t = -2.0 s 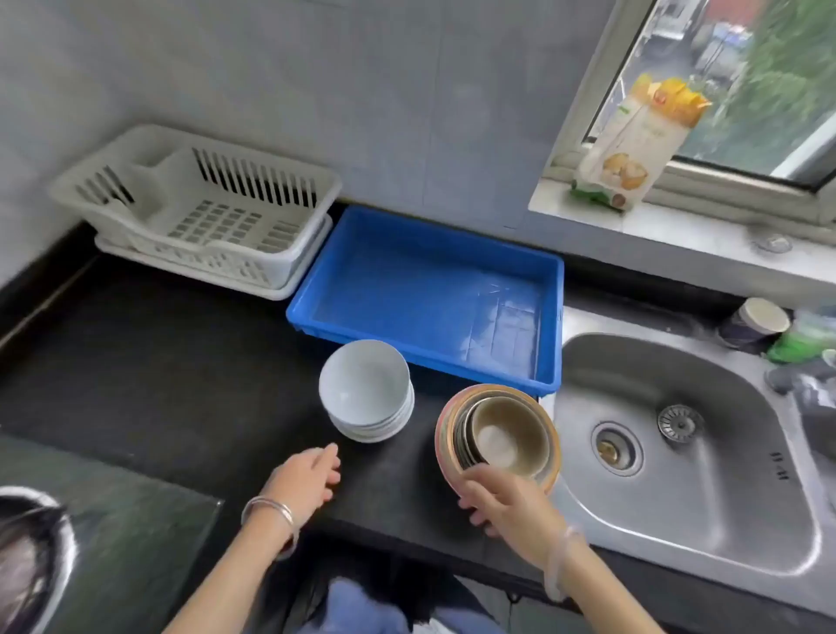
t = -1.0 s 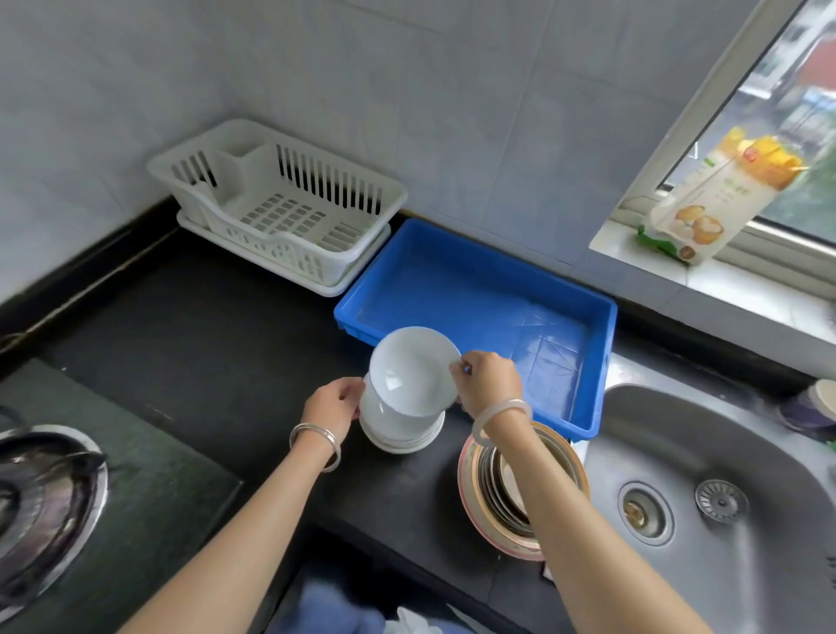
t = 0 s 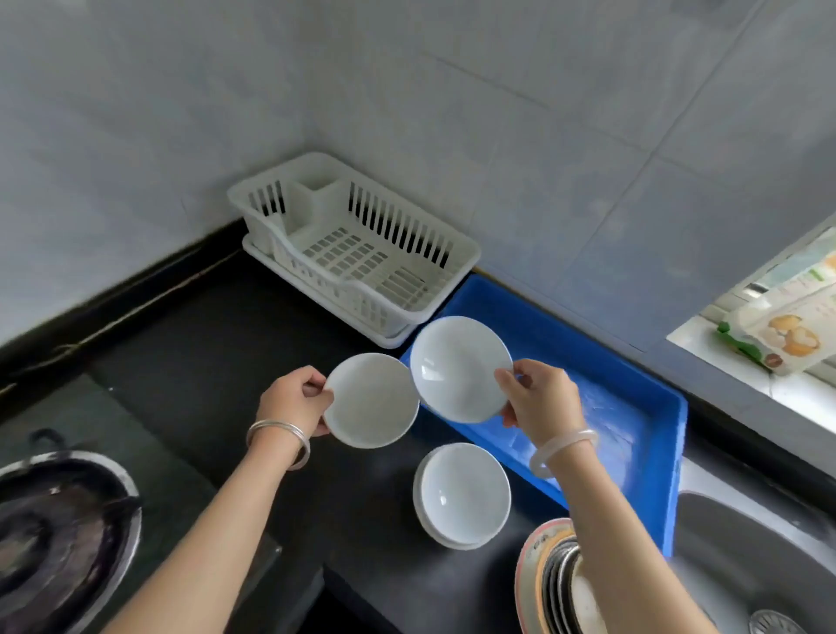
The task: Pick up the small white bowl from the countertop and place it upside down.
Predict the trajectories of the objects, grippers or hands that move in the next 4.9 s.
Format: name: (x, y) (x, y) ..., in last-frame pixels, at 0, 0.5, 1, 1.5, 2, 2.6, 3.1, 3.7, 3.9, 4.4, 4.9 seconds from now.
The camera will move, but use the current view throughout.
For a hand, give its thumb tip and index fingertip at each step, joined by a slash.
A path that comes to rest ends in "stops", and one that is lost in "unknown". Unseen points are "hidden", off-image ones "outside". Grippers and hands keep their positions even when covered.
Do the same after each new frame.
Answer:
small white bowl: (461, 369) (290, 312) (245, 293) (241, 297) (220, 276) (211, 267) stops
small white bowl: (371, 400) (207, 343) (166, 325) (165, 327) (151, 311) stops
small white bowl: (464, 493) (464, 493) (464, 493) (464, 493) (464, 493) (464, 493) (464, 493) (464, 493) (452, 487) (476, 470) (499, 469)
left hand: (330, 392)/(333, 391) (172, 361)/(168, 357) (145, 350)/(136, 347) (145, 349)/(133, 346) (144, 334)/(129, 330) (139, 332)/(132, 329) (227, 355)/(222, 348) (427, 480)/(424, 453) (425, 481)/(420, 452) (429, 479)/(425, 469) (426, 459)/(432, 461)
right hand: (505, 371)/(502, 393) (324, 315)/(320, 315) (276, 305)/(272, 303) (260, 310)/(271, 306) (235, 294)/(249, 289) (230, 279)/(242, 280) (287, 292)/(279, 301) (488, 473)/(495, 469) (499, 473)/(503, 476) (527, 462)/(531, 470) (550, 465)/(552, 473)

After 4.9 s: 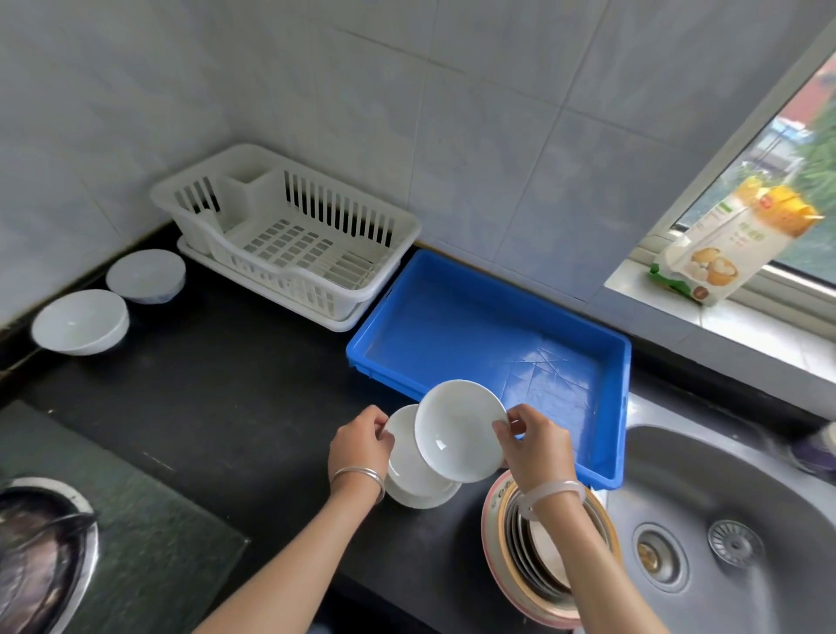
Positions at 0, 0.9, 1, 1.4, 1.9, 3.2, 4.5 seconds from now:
small white bowl: (461, 430) (280, 341) (265, 335) (235, 329) (228, 325) (189, 309) (189, 309)
small white bowl: (410, 457) (181, 379) (163, 373) (136, 365) (135, 365) (128, 363) (128, 363)
small white bowl: hidden (351, 441) (351, 441) (351, 441) (351, 441) (351, 441) (430, 449)
left hand: (385, 429)/(390, 430) (145, 404)/(141, 392) (128, 400)/(123, 387) (107, 397)/(98, 388) (113, 394)/(108, 390) (160, 412)/(154, 400) (380, 462)/(374, 441)
right hand: (500, 415)/(504, 423) (295, 329)/(297, 329) (280, 325)/(282, 325) (254, 322)/(253, 319) (241, 332)/(251, 323) (264, 328)/(256, 333) (472, 429)/(474, 422)

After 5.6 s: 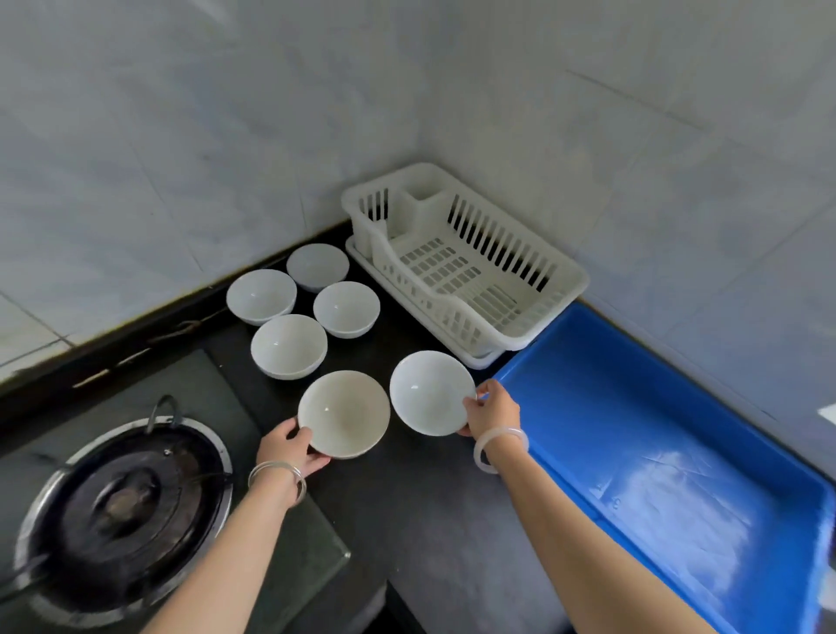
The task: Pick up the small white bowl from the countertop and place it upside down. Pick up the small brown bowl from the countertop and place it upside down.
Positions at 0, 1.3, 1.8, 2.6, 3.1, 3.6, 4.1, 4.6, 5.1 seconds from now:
small white bowl: (432, 392) (389, 354) stops
larger white bowl: (344, 414) (324, 402) stops
small brown bowl: outside outside outside outside outside outside outside (567, 513) (446, 428)
small brown bowl: hidden hidden hidden hidden hidden outside outside (474, 513) (376, 477)
left hand: (309, 434)/(301, 419) (297, 432)/(288, 420) (309, 436)/(301, 418) outside/(673, 628) outside outside (658, 611)/(658, 621) (435, 511)/(435, 517) (338, 492)/(342, 495)
right hand: (472, 399)/(473, 396) (409, 379)/(421, 365) (423, 369)/(424, 370) outside outside outside outside (596, 522)/(601, 522) (474, 441)/(477, 430)

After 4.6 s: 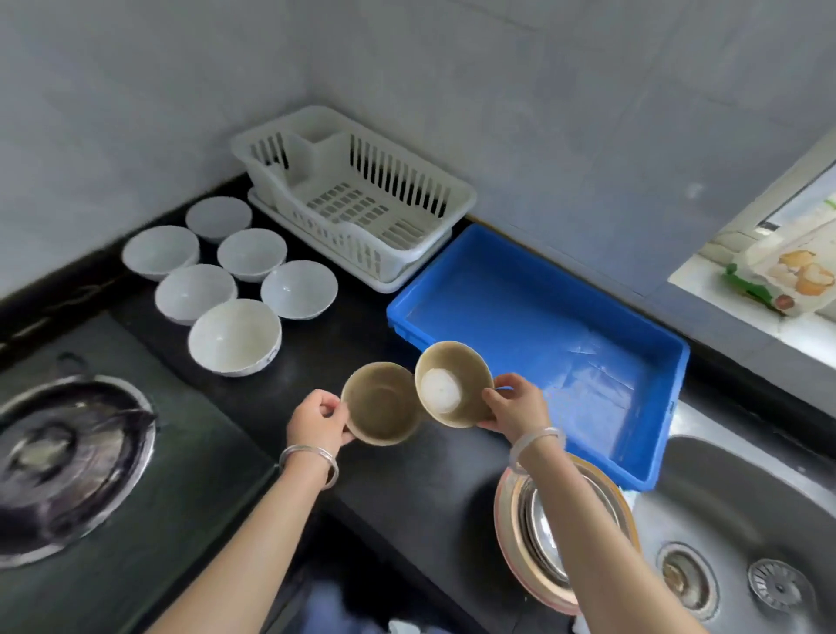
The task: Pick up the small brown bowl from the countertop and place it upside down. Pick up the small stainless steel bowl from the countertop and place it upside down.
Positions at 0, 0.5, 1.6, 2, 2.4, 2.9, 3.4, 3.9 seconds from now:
small brown bowl: (455, 384) (357, 345) (336, 337) stops
small brown bowl: (381, 404) (293, 395) (286, 390) stops
small stainless steel bowl: (549, 529) (549, 529) (549, 529) (549, 529) (549, 529) (589, 526) (642, 531) (661, 508)
small stainless steel bowl: hidden hidden hidden hidden hidden hidden (551, 531) (555, 485)
left hand: (343, 406)/(344, 411) (258, 412)/(259, 411) (249, 408)/(241, 398) (387, 412)/(392, 398) (536, 487)/(545, 473) (533, 485)/(545, 476) (550, 482)/(550, 475) (531, 463)/(534, 463)
right hand: (484, 391)/(487, 389) (385, 353)/(387, 343) (384, 347)/(382, 342) (528, 437)/(519, 431) (615, 517)/(607, 514) (625, 522)/(636, 534) (672, 544)/(692, 558) (690, 527)/(703, 533)

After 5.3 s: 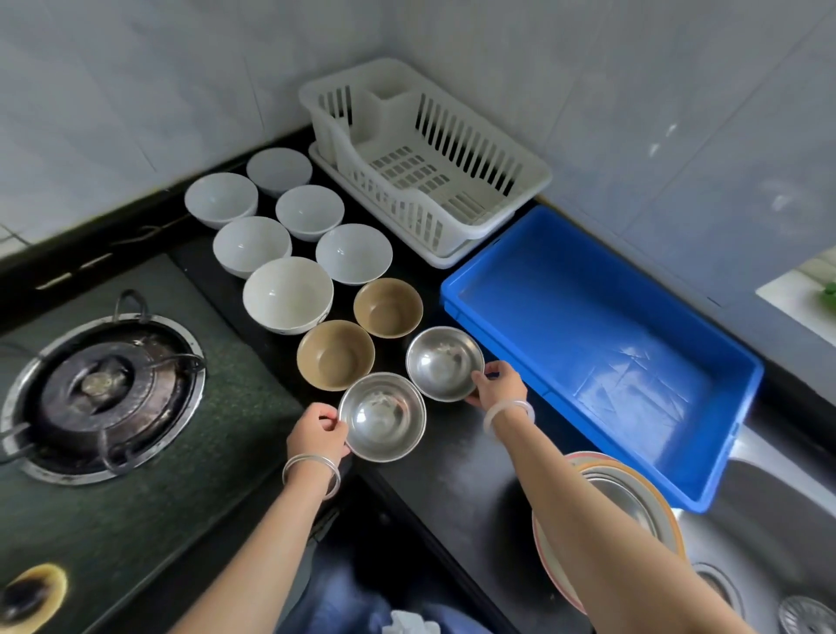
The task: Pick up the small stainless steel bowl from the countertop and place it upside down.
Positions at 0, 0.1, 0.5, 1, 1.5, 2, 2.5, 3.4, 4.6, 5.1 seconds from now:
small stainless steel bowl: (619, 503) (619, 503) (619, 503) (619, 503) (619, 503) (619, 503) (633, 551) (662, 554) (665, 468) (520, 421)
stainless steel bowl: hidden hidden hidden hidden hidden hidden hidden (584, 542) (567, 495) (469, 496)
left hand: (343, 424)/(341, 417) (343, 419)/(346, 408) (346, 420)/(351, 407) (343, 410)/(344, 397) (440, 426)/(444, 413) (570, 500)/(573, 465) (567, 498)/(567, 482) (580, 511)/(566, 479) (519, 446)/(521, 451) (425, 467)/(425, 474)
right hand: (475, 372)/(482, 367) (471, 370)/(478, 365) (471, 373)/(473, 364) (470, 370)/(472, 362) (594, 451)/(587, 442) (639, 556)/(666, 558) (684, 566)/(675, 555) (702, 552)/(690, 558) (697, 469)/(696, 470) (568, 425)/(553, 417)

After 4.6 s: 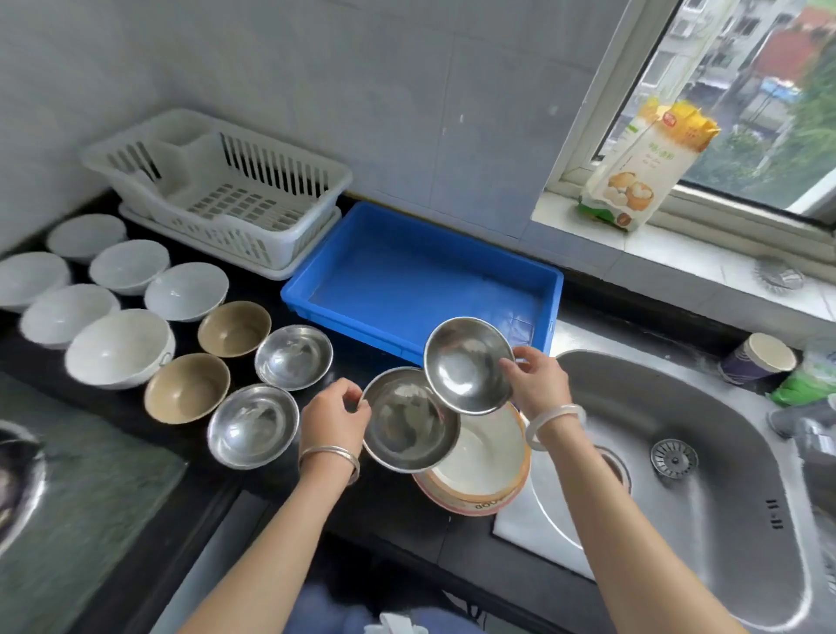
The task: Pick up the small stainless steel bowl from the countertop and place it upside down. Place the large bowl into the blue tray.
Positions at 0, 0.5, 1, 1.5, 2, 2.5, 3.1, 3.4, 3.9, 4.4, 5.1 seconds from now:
small stainless steel bowl: (469, 366) (374, 382) (363, 377) stops
stainless steel bowl: (409, 420) (342, 462) (338, 456) (337, 455) stops
large orange-rimmed bowl: (477, 452) (477, 452) (477, 452) (477, 452) (477, 452) (469, 441) (481, 438) (542, 443) (574, 534) stops
left hand: (361, 397)/(363, 400) (297, 453)/(295, 458) (294, 446)/(293, 450) (286, 441)/(295, 422) (350, 405)/(354, 396) (422, 414)/(432, 396) (436, 398)/(453, 383) (501, 391)/(513, 385) (536, 474)/(545, 468) (535, 474)/(548, 466) (435, 419)/(434, 381)
right hand: (501, 359)/(500, 360) (416, 370)/(407, 369) (405, 376)/(399, 378) (382, 367)/(388, 375) (475, 377)/(478, 364) (525, 439)/(520, 438) (539, 443)/(537, 449) (609, 463)/(604, 461) (637, 561)/(630, 563) (629, 566)/(623, 568) (525, 440)/(530, 431)

